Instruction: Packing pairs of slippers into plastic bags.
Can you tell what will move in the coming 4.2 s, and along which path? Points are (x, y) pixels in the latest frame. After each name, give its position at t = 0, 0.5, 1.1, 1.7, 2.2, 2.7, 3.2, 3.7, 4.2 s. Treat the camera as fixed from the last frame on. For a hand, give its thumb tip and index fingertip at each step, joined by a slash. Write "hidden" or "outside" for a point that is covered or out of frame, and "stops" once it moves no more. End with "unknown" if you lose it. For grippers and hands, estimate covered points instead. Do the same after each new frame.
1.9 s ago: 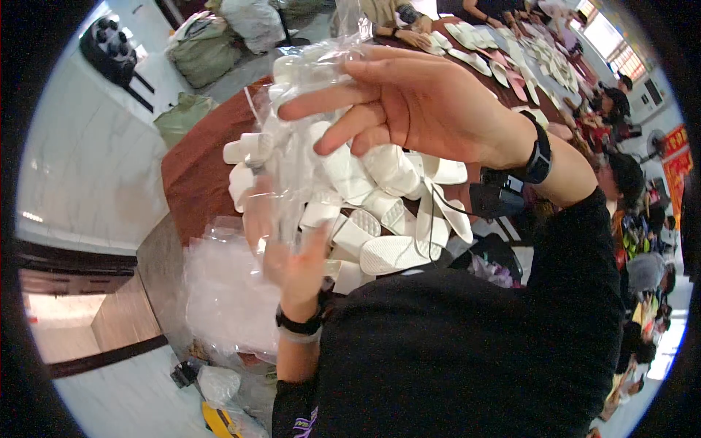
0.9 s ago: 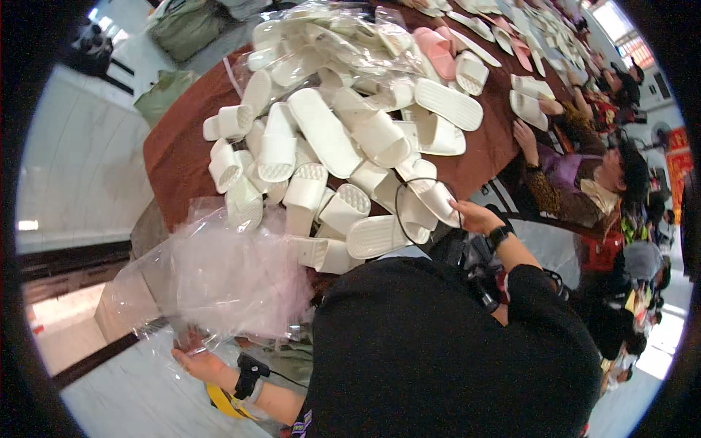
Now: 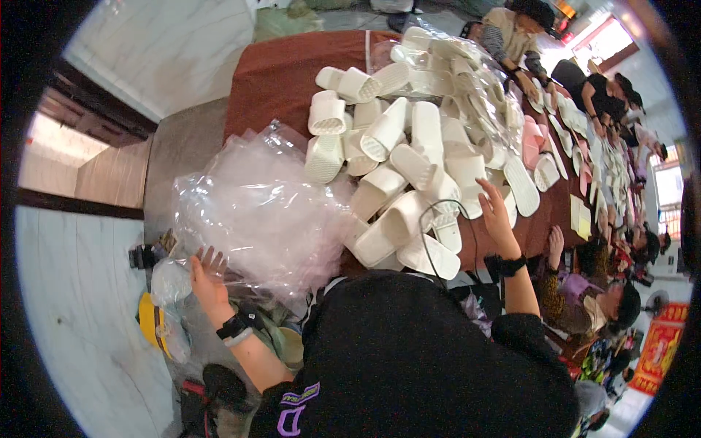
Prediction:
clear plastic bag: (246, 230) (267, 223) (266, 208) hidden hidden hidden hidden hidden hidden
clear plastic slipper bag: hidden hidden (498, 106) (498, 106) (488, 85) (486, 97) (466, 155) (453, 133) (504, 110)
left hand: (191, 257)/(199, 247) (217, 209)/(225, 207) (225, 213)/(200, 210) (294, 247)/(271, 211) (299, 243)/(276, 218) (316, 220)/(293, 188) (340, 235)/(321, 199) (338, 233)/(315, 201) (416, 162)/(391, 124)
right hand: (479, 196)/(480, 182) (332, 239)/(316, 212) (318, 251)/(298, 224) (513, 153)/(526, 130) (514, 94)/(511, 91) (545, 114)/(542, 95) (404, 174)/(404, 152) (477, 95)/(477, 88) (563, 49)/(554, 40)

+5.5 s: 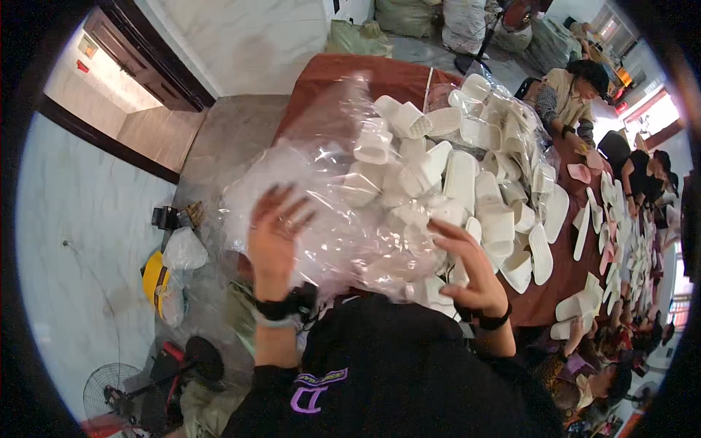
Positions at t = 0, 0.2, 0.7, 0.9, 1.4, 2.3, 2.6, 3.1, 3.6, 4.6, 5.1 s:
clear plastic slipper bag: (345, 208) (306, 241) (304, 218) (304, 218) hidden hidden hidden hidden hidden hidden hidden
clear plastic slipper bag: hidden hidden hidden (529, 166) (532, 162) (504, 180) (474, 197) (542, 152) (513, 140) (309, 186) (298, 218)
clear plastic slipper bag: hidden hidden hidden hidden hidden hidden hidden (544, 182) (531, 170) (576, 169) (570, 173)
left hand: (284, 221)/(287, 197) (250, 219)/(249, 209) (284, 227)/(263, 201) (324, 253)/(305, 220) (313, 246)/(298, 219) (398, 196)/(381, 166) (420, 172)/(421, 172) (533, 112)/(531, 106) (472, 20)/(471, 22) (227, 219)/(231, 215) (244, 214)/(251, 212)
right hand: (433, 302)/(422, 247) (387, 282)/(377, 248) (348, 281)/(335, 261) (364, 274)/(350, 251) (521, 184)/(537, 172) (591, 129)/(580, 116) (592, 172)/(580, 159) (551, 210)/(556, 203) (518, 194)/(520, 189) (606, 144)/(602, 143) (617, 127)/(614, 123)

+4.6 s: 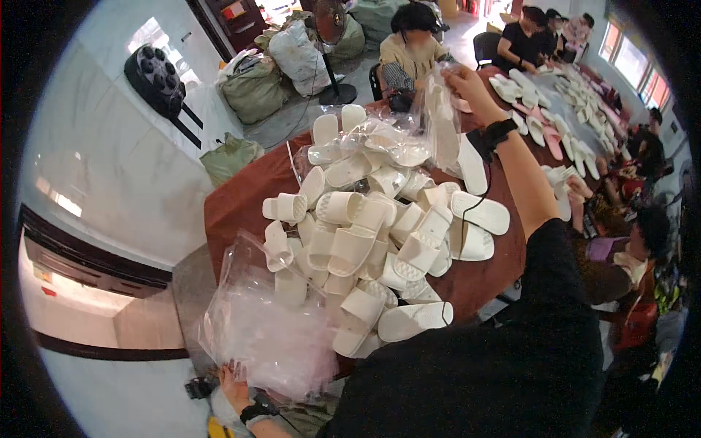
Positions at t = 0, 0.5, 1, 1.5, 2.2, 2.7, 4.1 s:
clear plastic slipper bag: (257, 312) (271, 337) (272, 337) hidden hidden hidden hidden
clear plastic slipper bag: (441, 123) (419, 145) (346, 193) (261, 344) (262, 340) (262, 340) hidden
clear plastic slipper bag: hidden hidden hidden hidden hidden (367, 151) (415, 142)
left hand: (222, 367)/(223, 362) (234, 355)/(239, 351) (239, 344)/(242, 341) (234, 350)/(240, 345) (244, 373)/(228, 358) (259, 342)/(235, 332) (259, 321)/(255, 316)
right hand: (445, 74)/(443, 76) (414, 61)/(410, 59) (318, 80)/(268, 101) (222, 318)/(222, 303) (267, 327)/(248, 311) (317, 350)/(297, 340) (413, 83)/(410, 77)

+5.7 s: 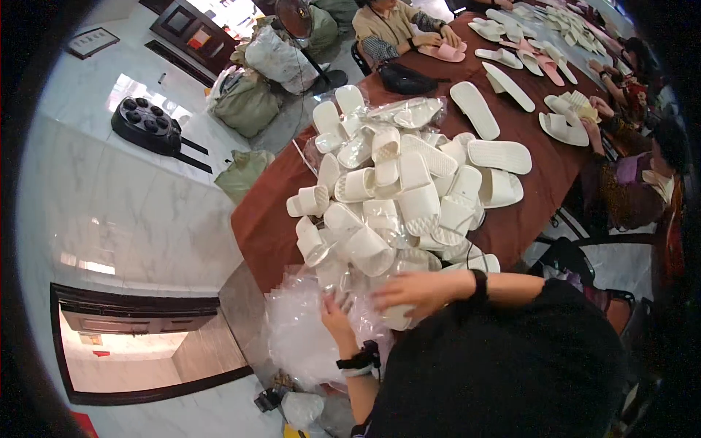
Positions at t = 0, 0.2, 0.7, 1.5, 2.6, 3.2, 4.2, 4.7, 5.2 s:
clear plastic slipper bag: (367, 246) (332, 269) (273, 243) (320, 319) hidden hidden hidden hidden hidden
clear plastic slipper bag: (407, 113) (407, 113) (407, 113) (389, 108) (331, 75) (331, 316) (331, 331) (331, 331) hidden
clear plastic slipper bag: hidden hidden hidden hidden hidden hidden hidden (342, 156) (380, 141)
left hand: (330, 297)/(330, 289) (299, 266)/(310, 248) (237, 305)/(246, 287) (297, 364)/(300, 359) (306, 364)/(304, 353) (316, 368)/(315, 356) (280, 330)/(269, 323) (340, 332)/(303, 314) (353, 339)/(317, 323)
right hand: (407, 312)/(378, 309) (439, 251)/(423, 236) (445, 155)/(439, 143) (379, 89)/(379, 88) (288, 36)/(277, 33) (359, 361)/(358, 358) (374, 337)/(351, 333) (373, 330)/(352, 325) (398, 102)/(400, 101)

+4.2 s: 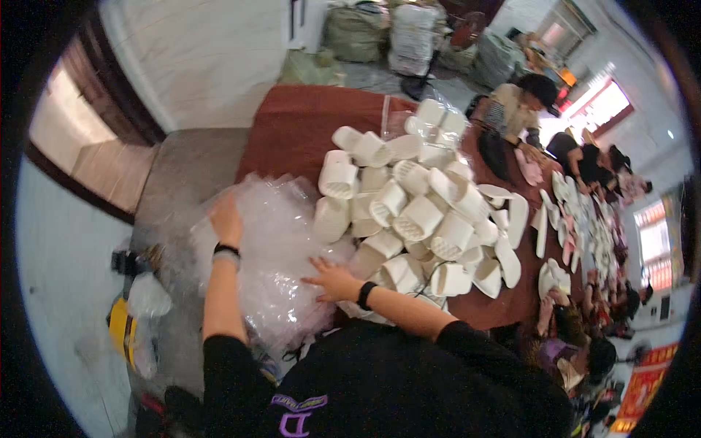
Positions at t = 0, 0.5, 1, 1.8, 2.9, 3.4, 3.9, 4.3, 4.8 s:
clear plastic slipper bag: hidden (452, 157) (450, 171) (481, 150) (357, 236) (277, 257) (275, 241) hidden hidden
left hand: (241, 210)/(238, 195) (293, 266)/(277, 220) (288, 281)/(268, 237) (289, 280)/(270, 233) (333, 312)/(306, 255) (232, 252)/(227, 245) (302, 239)/(282, 216) (301, 237)/(285, 219) (294, 243)/(281, 221)
right hand: (322, 298)/(305, 277) (336, 294)/(319, 272) (493, 168)/(493, 169) (524, 158)/(522, 158) (318, 221)/(315, 213) (332, 282)/(308, 259) (339, 286)/(321, 261) (478, 165)/(475, 167) (457, 171)/(457, 171)

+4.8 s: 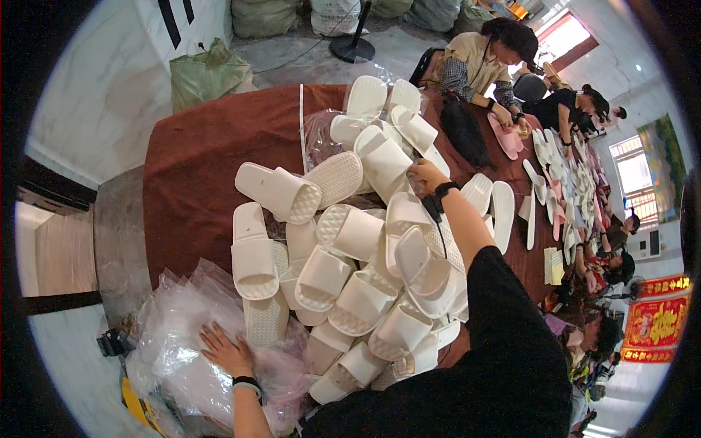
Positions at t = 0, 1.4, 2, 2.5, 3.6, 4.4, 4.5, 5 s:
clear plastic slipper bag: (340, 131) (585, 295) (533, 418) (471, 331) (191, 336) (217, 367) stops
clear plastic slipper bag: (383, 99) (579, 202) (534, 300) (461, 273) (426, 250) (538, 222) (542, 230) (580, 192)
left hand: (236, 337)/(211, 322) (242, 327)/(216, 312) (346, 388)/(305, 346) (449, 292)/(443, 280) (153, 394)/(154, 389) (236, 361)/(204, 342) (240, 358)/(207, 339) (240, 356)/(213, 335)
right hand: (408, 167)/(409, 166) (673, 191)/(662, 177) (638, 310)/(636, 298) (548, 238)/(546, 225) (405, 291)/(395, 281) (641, 175)/(633, 150) (656, 181)/(645, 157) unknown

